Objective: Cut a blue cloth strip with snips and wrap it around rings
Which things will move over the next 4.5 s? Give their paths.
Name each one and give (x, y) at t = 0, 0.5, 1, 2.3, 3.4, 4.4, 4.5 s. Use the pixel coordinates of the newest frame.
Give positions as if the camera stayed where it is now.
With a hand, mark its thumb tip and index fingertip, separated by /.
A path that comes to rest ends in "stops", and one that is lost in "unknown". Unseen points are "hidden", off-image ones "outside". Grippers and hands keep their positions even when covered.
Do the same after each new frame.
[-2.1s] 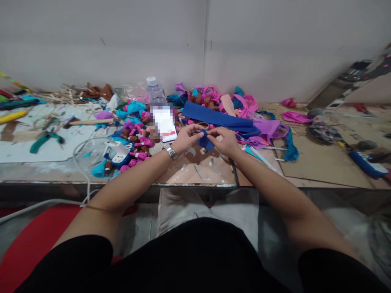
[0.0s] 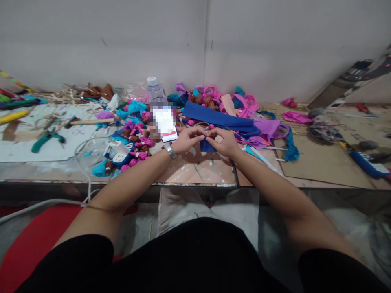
small blue cloth strip: (207, 144) (208, 137) (206, 129) (210, 142) (209, 141) (208, 145) (208, 145)
left hand: (207, 137)/(206, 136) (204, 132)/(200, 131) (205, 129)/(200, 130) (209, 142)/(208, 132) (209, 141)/(207, 127) stops
right hand: (206, 139)/(207, 138) (214, 129)/(215, 128) (207, 136)/(212, 136) (207, 137)/(207, 135) (207, 137)/(207, 136) (203, 142)/(201, 137) (203, 141)/(202, 137)

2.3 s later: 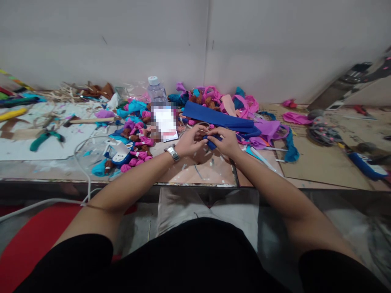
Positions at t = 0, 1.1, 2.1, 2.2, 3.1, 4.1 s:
small blue cloth strip: (211, 142) (209, 141) (208, 145) (208, 145) (205, 142) (208, 130)
left hand: (210, 143)/(208, 132) (209, 141)/(208, 127) (206, 142)/(211, 128) (206, 141)/(210, 127) (207, 138)/(203, 130) (205, 132)/(203, 130)
right hand: (207, 137)/(207, 135) (207, 137)/(208, 136) (204, 142)/(202, 137) (204, 141)/(203, 137) (207, 138)/(203, 128) (210, 132)/(211, 128)

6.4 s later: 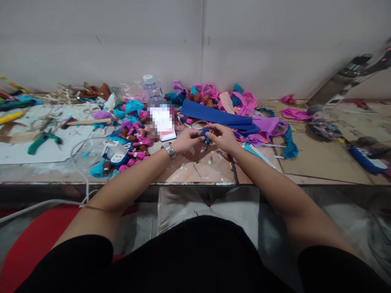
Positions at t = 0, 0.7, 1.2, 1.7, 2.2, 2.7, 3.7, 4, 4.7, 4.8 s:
right hand: (205, 134)/(205, 129) (206, 136)/(207, 137) (205, 136)/(206, 137) (205, 136)/(206, 135) (206, 136)/(209, 131) (207, 135)/(207, 135) stops

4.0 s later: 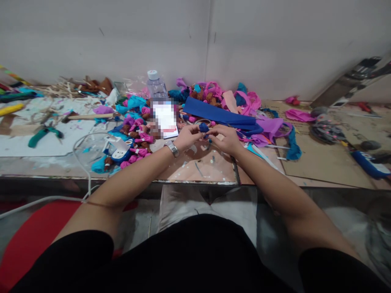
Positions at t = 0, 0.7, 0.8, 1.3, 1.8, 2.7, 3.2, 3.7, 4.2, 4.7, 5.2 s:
left hand: (207, 136)/(206, 134) (208, 140)/(207, 136) (207, 140)/(207, 136) (208, 140)/(205, 131) (207, 139)/(205, 130) (209, 139)/(204, 137) (210, 140)/(205, 143) (208, 137)/(205, 144) (209, 134)/(208, 141) stops

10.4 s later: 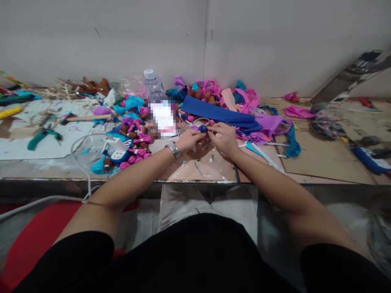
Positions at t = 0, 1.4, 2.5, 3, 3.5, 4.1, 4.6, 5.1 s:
left hand: (208, 134)/(207, 139) (207, 130)/(206, 127) (206, 127)/(204, 127) (207, 127)/(205, 128) (207, 130)/(203, 129) (207, 134)/(204, 131) (204, 137)/(205, 129) (208, 136)/(206, 127)
right hand: (210, 131)/(205, 130) (209, 132)/(204, 130) (207, 133)/(204, 131) (207, 134)/(205, 133) (206, 132)/(206, 133) (204, 134)/(206, 133) (204, 138)/(204, 133) (205, 133)/(207, 132)

